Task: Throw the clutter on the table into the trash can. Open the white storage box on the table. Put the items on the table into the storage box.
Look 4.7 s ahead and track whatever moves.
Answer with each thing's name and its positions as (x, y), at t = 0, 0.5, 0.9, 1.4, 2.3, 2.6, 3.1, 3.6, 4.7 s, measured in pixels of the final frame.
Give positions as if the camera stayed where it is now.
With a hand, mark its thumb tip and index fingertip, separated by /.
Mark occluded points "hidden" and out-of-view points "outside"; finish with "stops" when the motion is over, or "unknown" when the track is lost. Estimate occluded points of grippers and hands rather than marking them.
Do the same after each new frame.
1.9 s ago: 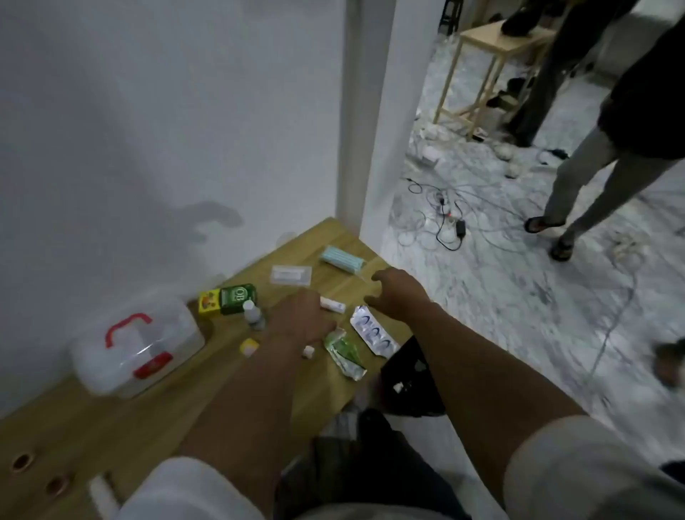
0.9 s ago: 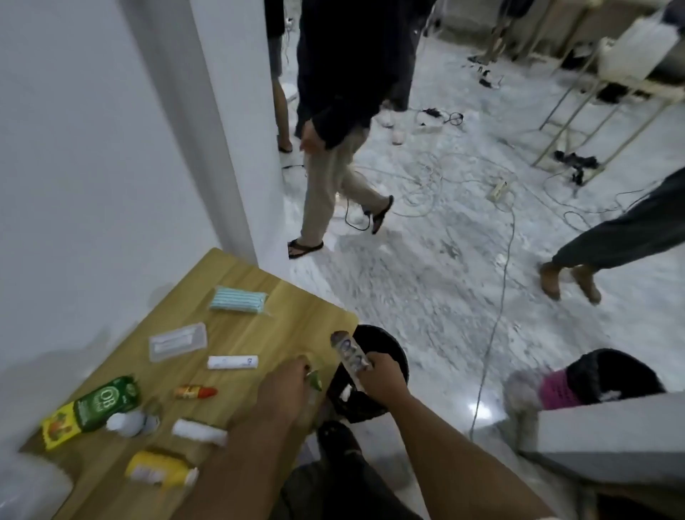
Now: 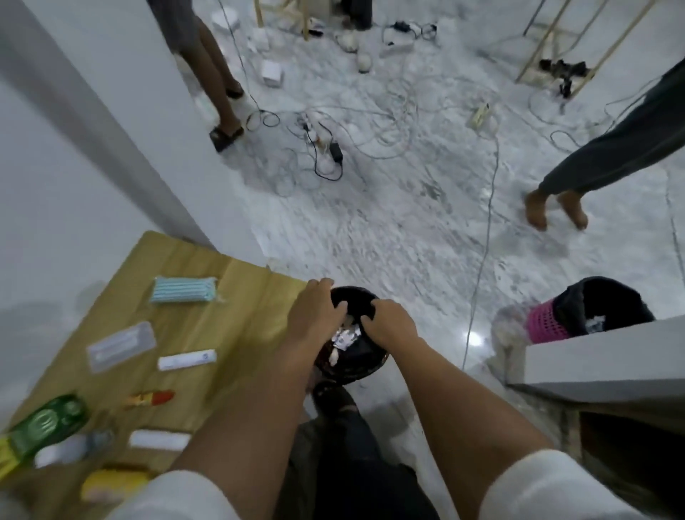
left hand: (344, 298)/(331, 280) outside outside outside outside outside outside outside outside
right hand: (364, 316)/(372, 307) (14, 462)/(49, 406) outside outside outside outside outside outside (67, 412)/(35, 399)

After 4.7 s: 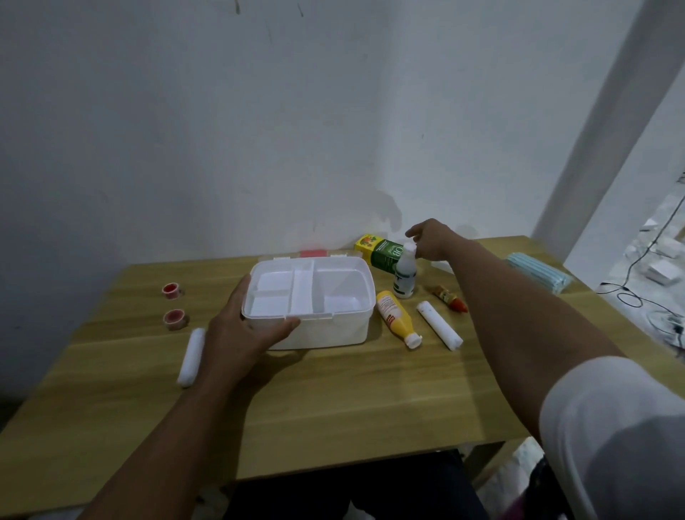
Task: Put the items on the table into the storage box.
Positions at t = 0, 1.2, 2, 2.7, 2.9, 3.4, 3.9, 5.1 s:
white storage box with red handle: (311, 303) (313, 330) (312, 333) (312, 329) (312, 328) (317, 325) stops
green and yellow carton: (380, 252) (364, 280) (341, 309) (326, 315) (326, 314) (333, 317) stops
clear plastic case: (442, 265) (442, 265) (442, 265) (442, 265) (442, 265) (448, 265) (454, 265) (344, 297)
left hand: (294, 323)/(255, 271) (300, 346)/(265, 293) (299, 351)/(263, 297) (294, 349)/(274, 289) (298, 354)/(264, 276) (300, 340)/(269, 275) stops
right hand: (415, 254)/(410, 237) (395, 276)/(386, 246) (356, 313)/(355, 286) (330, 322)/(330, 309) (330, 321)/(330, 306) (390, 227)/(391, 226) (471, 271)/(472, 257) (361, 301)/(353, 276)

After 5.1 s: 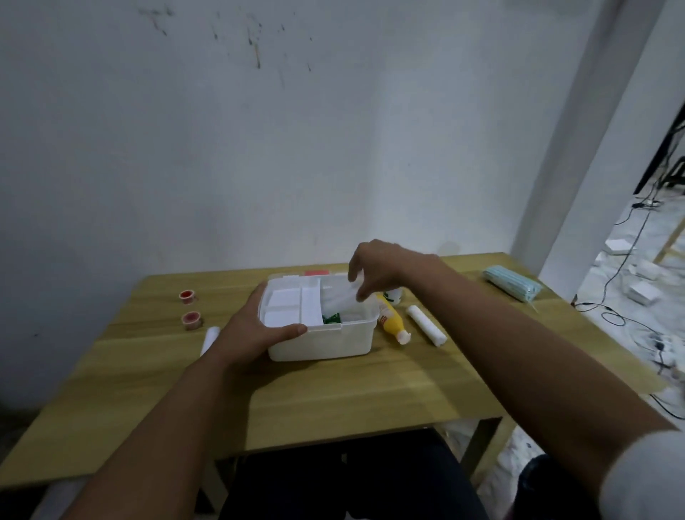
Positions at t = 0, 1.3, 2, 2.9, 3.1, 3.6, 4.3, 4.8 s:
clear plastic case: (342, 297) (327, 299) (332, 299) hidden hidden hidden hidden hidden
pack of blue face masks: (512, 283) (512, 283) (501, 277) (371, 267) (353, 305) (328, 315) hidden hidden
small white bottle: (394, 295) (394, 295) (394, 295) (394, 295) (394, 295) (394, 295) (392, 281) (390, 250)
right hand: (357, 299)/(351, 279) (320, 308)/(323, 302) (506, 294)/(520, 280) (389, 274)/(380, 256) (372, 304)/(359, 288) (333, 321)/(332, 321) (390, 261)/(393, 247) (395, 227)/(394, 220)

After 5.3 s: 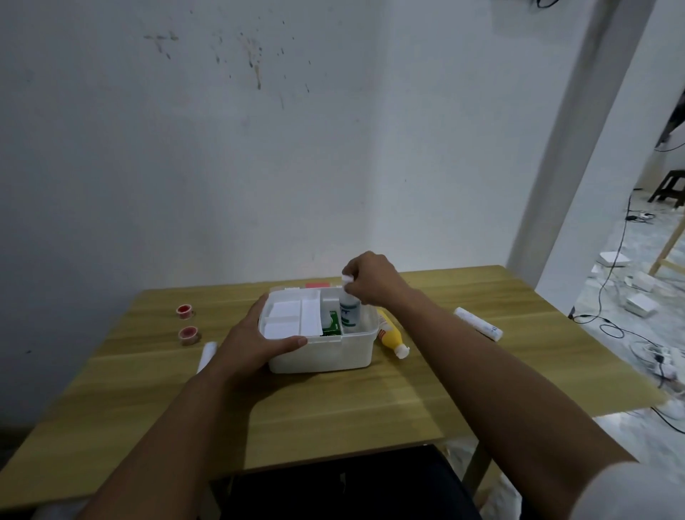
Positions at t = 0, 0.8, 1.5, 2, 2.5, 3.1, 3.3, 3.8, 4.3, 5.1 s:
yellow bottle with white cap: (392, 337) (393, 341) (386, 281) (358, 318) stops
small orange bottle with red cap: (434, 318) (434, 318) (434, 318) hidden hidden (431, 316) (430, 315) (399, 267) (346, 323) (346, 326)
right hand: (351, 286)/(346, 275) (391, 342)/(394, 323) (384, 259)/(387, 246) (351, 308)/(349, 295) (359, 311)/(352, 294) (434, 309)/(438, 311) (436, 321)/(442, 325) (398, 269)/(406, 264) (346, 304)/(340, 299) (404, 288)/(430, 288)

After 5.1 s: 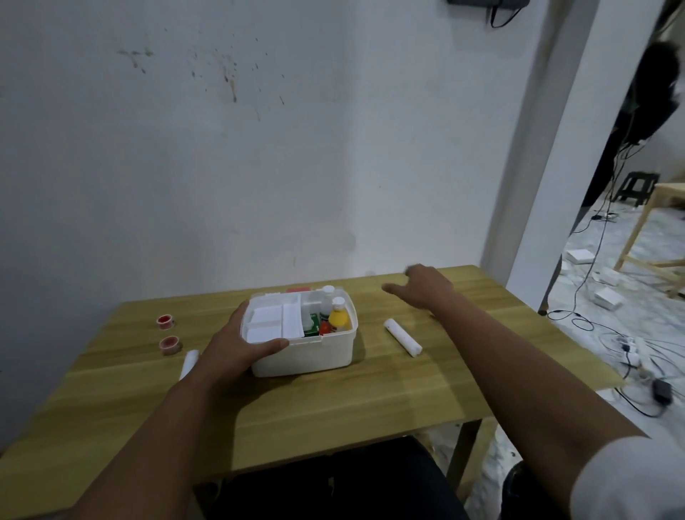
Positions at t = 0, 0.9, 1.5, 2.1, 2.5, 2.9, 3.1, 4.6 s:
white roll with printed label: hidden (382, 313) (343, 299) (346, 303) (340, 315) (329, 327) stops
white gauze roll: (402, 337) (391, 327) (333, 301) (335, 302) (333, 313) (313, 330) stops
white gauze roll: (189, 362) (189, 362) (189, 362) (189, 362) (189, 362) (189, 362) (189, 362) (291, 320)
left hand: (288, 342)/(264, 298) (289, 341)/(263, 298) (287, 341)/(263, 298) (290, 341)/(266, 299) (290, 342)/(268, 304) (289, 342)/(265, 304) (292, 341)/(264, 299) (294, 303)/(273, 305)
right hand: (380, 289)/(405, 288) (375, 316)/(388, 310) (330, 294)/(342, 273) (329, 312)/(339, 283) (326, 322)/(335, 300) (336, 306)/(342, 299) (329, 312)/(344, 285) (319, 338)/(338, 286)

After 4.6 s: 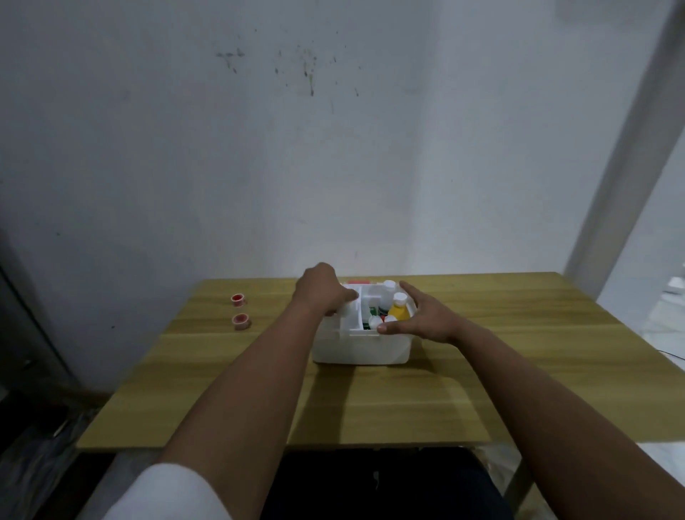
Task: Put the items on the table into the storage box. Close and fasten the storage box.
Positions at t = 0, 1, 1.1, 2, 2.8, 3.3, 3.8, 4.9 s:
white storage box with red handle: (362, 325) (347, 326) (339, 329) (359, 325) stops
red and white tape roll: (238, 299) (221, 299) (209, 303) (239, 312) (302, 286) hidden hidden (313, 315)
red and white tape roll: (241, 321) (222, 314) (215, 316) (247, 315) (309, 291) (329, 311) (326, 311) (329, 319)
left hand: (354, 295)/(334, 294) (230, 315)/(221, 307) (227, 320)/(214, 301) (261, 327)/(247, 317) (329, 299)/(308, 293) (355, 319)/(324, 319) (329, 308)/(334, 304) (313, 279)/(311, 281)
right hand: (378, 332)/(399, 282) (371, 335)/(386, 284) (371, 337)/(384, 285) (386, 336)/(402, 285) (383, 335)/(403, 285) (384, 335)/(403, 286) (384, 335)/(403, 286) (403, 277)/(407, 284)

